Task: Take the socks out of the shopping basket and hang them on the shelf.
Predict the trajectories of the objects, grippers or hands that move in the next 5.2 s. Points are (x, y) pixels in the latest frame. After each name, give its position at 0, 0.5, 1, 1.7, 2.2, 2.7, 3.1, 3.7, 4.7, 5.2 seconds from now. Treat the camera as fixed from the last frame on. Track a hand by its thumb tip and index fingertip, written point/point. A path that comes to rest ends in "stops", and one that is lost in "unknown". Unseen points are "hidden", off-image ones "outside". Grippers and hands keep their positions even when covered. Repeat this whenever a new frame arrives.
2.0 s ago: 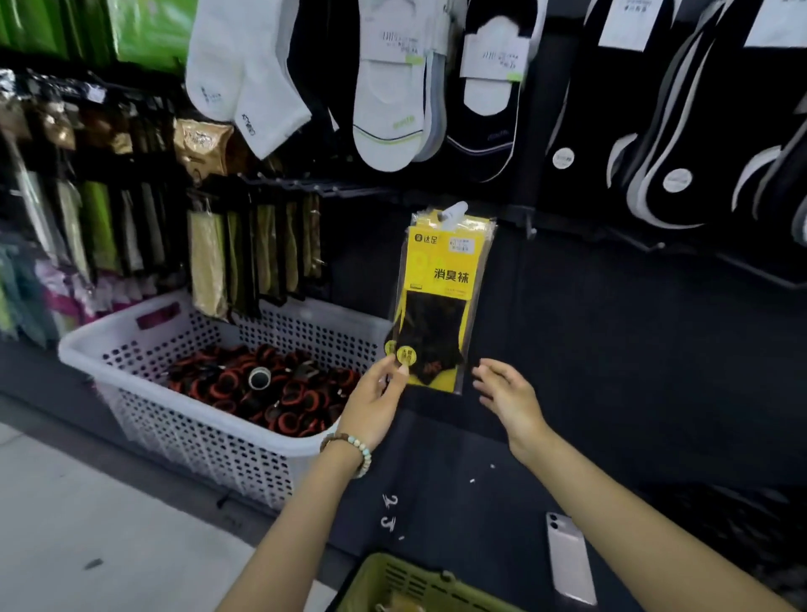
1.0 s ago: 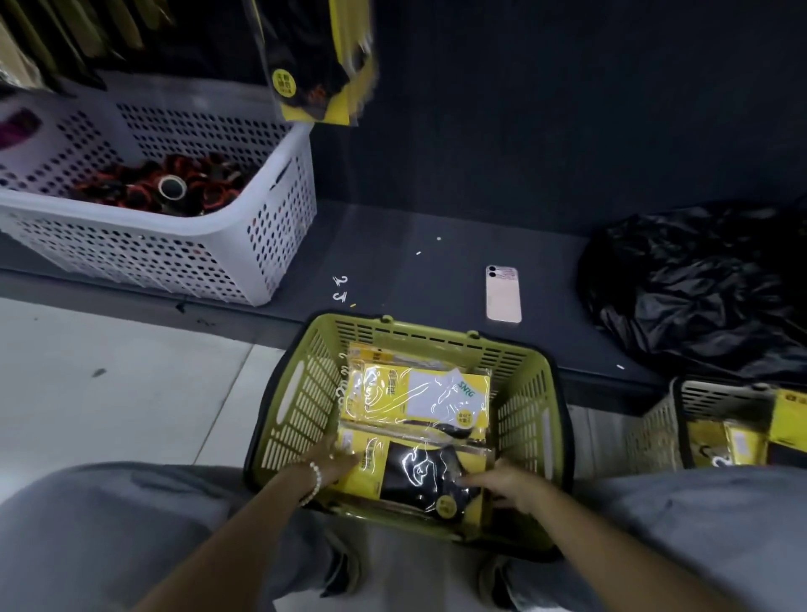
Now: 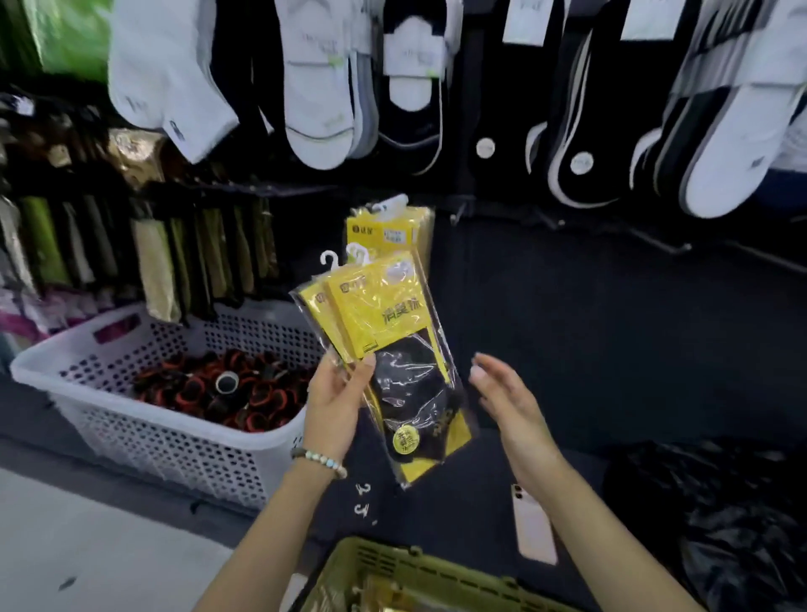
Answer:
yellow pack of black socks with olive logo: (401, 366) (346, 326) (373, 319) (386, 281) (392, 259) hidden hidden hidden hidden hidden
yellow pack of gray socks: hidden hidden (285, 319) (277, 311) (330, 321) (383, 315) (392, 289) (393, 233) hidden hidden
yellow pack of black socks: (322, 315) (271, 265) (238, 263) (205, 260) (266, 264) (284, 313) (282, 313) (355, 337) (387, 289) (387, 289)
left hand: (374, 355)/(367, 360) (314, 299)/(319, 293) (252, 285)/(259, 325) (228, 281)/(243, 319) (290, 282)/(301, 305) (250, 283)/(263, 290) (251, 280)/(262, 286) (330, 298)/(346, 297) (360, 307)/(354, 295) (385, 602)/(363, 581)
right hand: (470, 373)/(469, 353) (364, 278)/(371, 278) (400, 277)/(397, 272) (406, 253)/(411, 263) (346, 282)/(343, 290) (399, 266)/(391, 270) (409, 263)/(408, 281) (370, 284)/(364, 278) (422, 298)/(429, 298) (476, 611)/(482, 588)

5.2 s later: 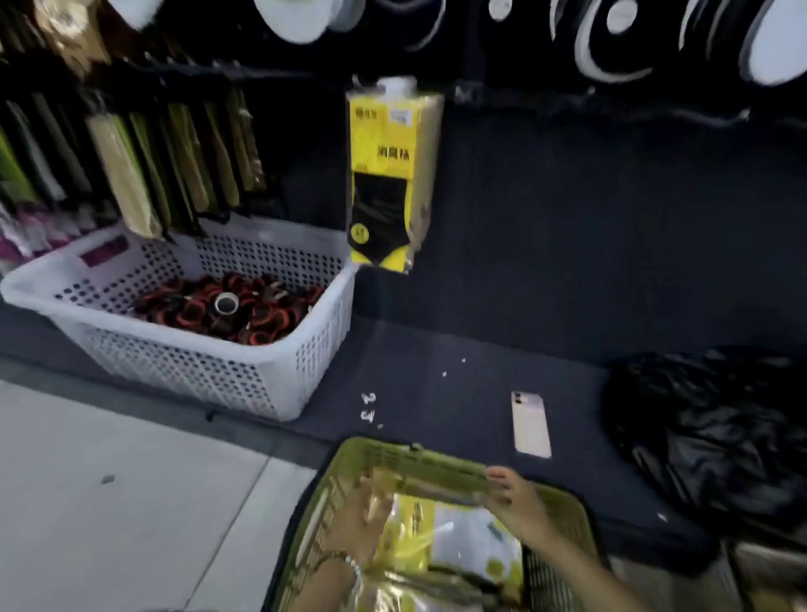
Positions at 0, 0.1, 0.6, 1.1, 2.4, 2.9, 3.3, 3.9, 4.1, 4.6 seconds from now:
yellow pack of white socks: hidden outside outside (456, 501) (360, 232) (359, 176) (318, 36) (318, 36) (318, 36) hidden
yellow pack of charcoal socks: hidden hidden hidden hidden (270, 260) (250, 245) (286, 248) (365, 261) (387, 224) (376, 195)
yellow pack of black socks with red logo: hidden hidden hidden hidden hidden hidden hidden (280, 245) (259, 242) (256, 245)
left hand: (391, 494)/(370, 477) (398, 554)/(364, 524) outside/(368, 580) (392, 482)/(328, 487) (230, 191)/(237, 223) (204, 181)/(220, 206) (244, 180)/(256, 214) (249, 178)/(260, 207) (211, 176)/(219, 211) (206, 179)/(212, 212)
right hand: (475, 501)/(481, 482) (499, 581)/(509, 561) outside (494, 498)/(500, 494) (412, 177)/(402, 175) (400, 142)/(401, 158) (364, 178)/(359, 188) (393, 192)/(389, 198) (415, 158)/(408, 162) (409, 172)/(420, 184)

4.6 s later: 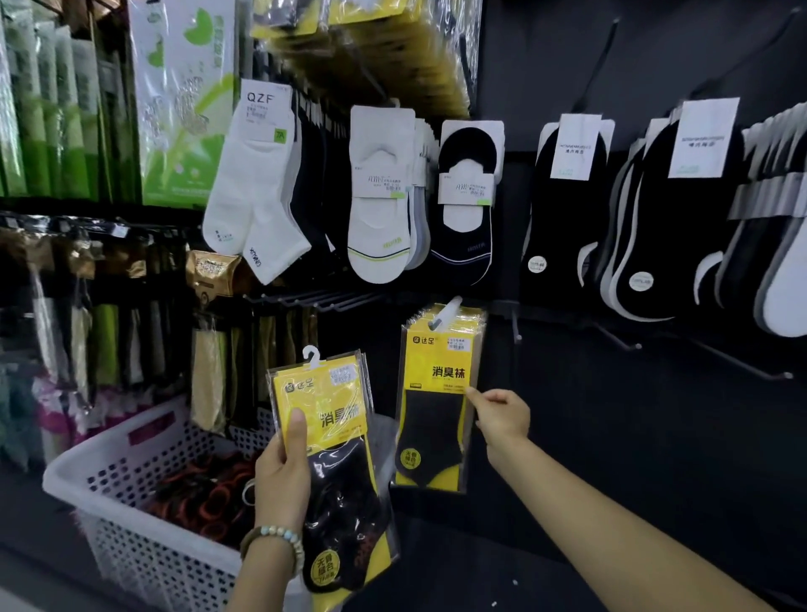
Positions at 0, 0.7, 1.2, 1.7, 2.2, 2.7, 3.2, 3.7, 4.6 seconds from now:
yellow pack of charcoal socks: (436, 406) (441, 372) hidden hidden hidden hidden hidden hidden hidden
yellow pack of black socks with red logo: (334, 473) (392, 501) (453, 432) (435, 409) (441, 355) hidden hidden hidden hidden
yellow pack of black socks with red logo: hidden (331, 406) (320, 461) (343, 468) (415, 481) (434, 429) (424, 403) stops
left hand: (300, 408)/(299, 438) (355, 417)/(364, 420) (284, 411)/(288, 404) (315, 412)/(323, 415) (392, 420)/(385, 402) (406, 391)/(394, 371) (424, 550)/(398, 507) outside outside
right hand: (466, 385)/(475, 395) (413, 438)/(421, 449) (482, 384)/(481, 377) (469, 404)/(484, 406) (439, 422)/(431, 415) (455, 372)/(450, 374) (518, 545)/(520, 535) outside outside

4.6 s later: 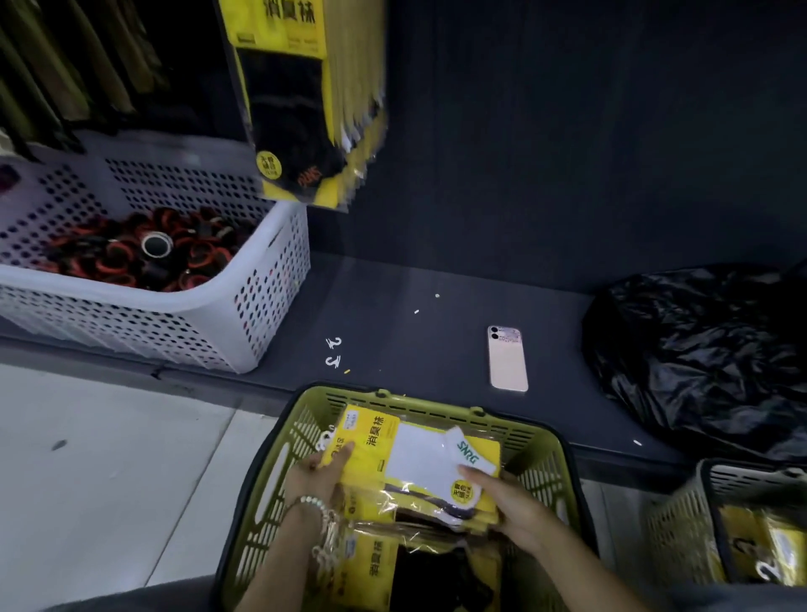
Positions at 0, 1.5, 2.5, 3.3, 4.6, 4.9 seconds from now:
yellow pack of white socks: (416, 462) (425, 149) (404, 90) (364, 11) hidden hidden
yellow pack of black socks with olive logo: hidden (189, 90) (243, 106) (430, 120) outside hidden
yellow pack of white socks: hidden hidden hidden (244, 89) (400, 168) (429, 114)
left hand: (352, 444)/(329, 455) outside outside/(189, 58) outside (338, 25)/(365, 31) outside
right hand: (454, 473)/(452, 466) (461, 6)/(441, 13) (462, 37)/(471, 49) outside (429, 34)/(422, 27) outside

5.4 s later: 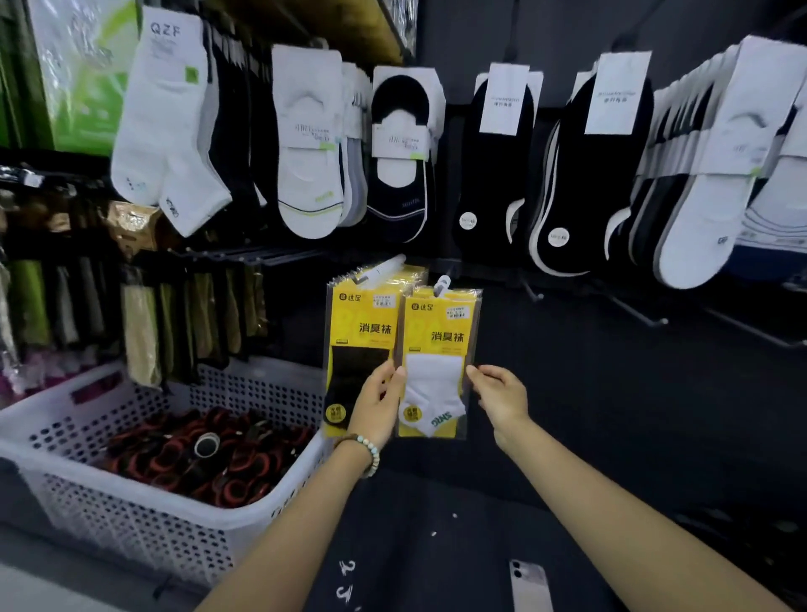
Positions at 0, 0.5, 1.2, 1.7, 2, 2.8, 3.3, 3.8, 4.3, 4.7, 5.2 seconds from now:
yellow pack of black socks with red logo: hidden outside outside outside (463, 599) (477, 546) (457, 402) (436, 367) (447, 321) (447, 321) hidden
yellow pack of white socks: hidden hidden hidden hidden hidden (390, 527) (315, 424) (338, 429) (395, 466) (446, 456) (436, 389)
yellow pack of gray socks: hidden hidden hidden hidden hidden hidden hidden hidden hidden (350, 447) (332, 422)
left hand: (401, 366)/(393, 354) outside outside outside (421, 550)/(423, 543) (402, 451)/(417, 462) (284, 354)/(257, 405) (306, 355)/(283, 406) (379, 380)/(383, 392) (318, 359)/(308, 410) (296, 338)/(284, 390)
right hand: (468, 366)/(475, 367) outside outside outside (519, 611)/(500, 592) (482, 458)/(480, 453) (476, 347)/(470, 354) (461, 346)/(471, 349) (412, 382)/(425, 394) (473, 376)/(464, 381) (459, 330)/(455, 342)

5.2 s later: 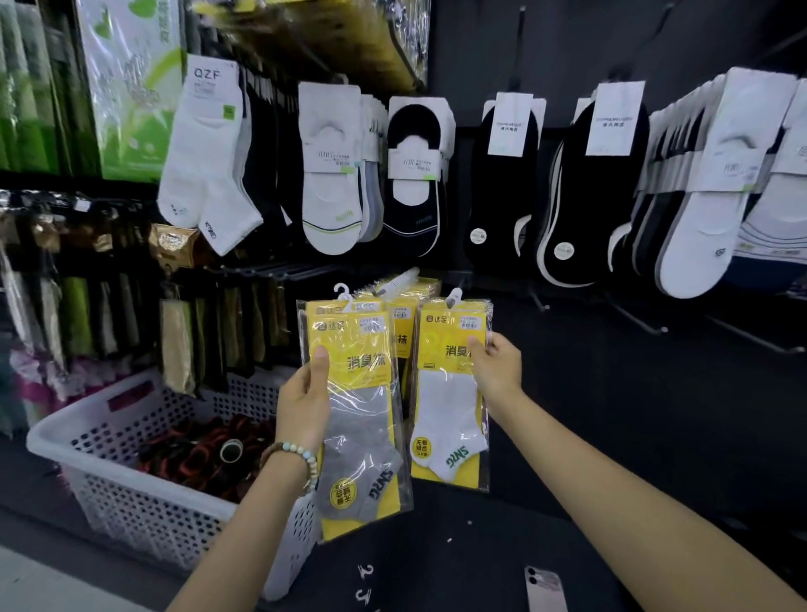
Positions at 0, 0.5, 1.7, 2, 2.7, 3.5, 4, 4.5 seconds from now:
yellow pack of white socks: (450, 394) (451, 374) hidden hidden hidden hidden hidden hidden
yellow pack of gray socks: (357, 423) (377, 437) (451, 390) (450, 375) hidden hidden hidden hidden
yellow pack of black socks with red logo: hidden hidden (351, 406) (358, 414) (462, 410) (440, 381) stops
left hand: (323, 346)/(313, 393) (347, 361)/(349, 394) (325, 348)/(316, 392) (334, 355)/(333, 400) (433, 365)/(428, 348) (405, 486)/(399, 467) unknown
right hand: (471, 338)/(468, 350) (464, 366)/(473, 369) (469, 339)/(469, 341) (485, 366)/(495, 371) (494, 349)/(489, 359) (492, 481)/(495, 473) outside outside

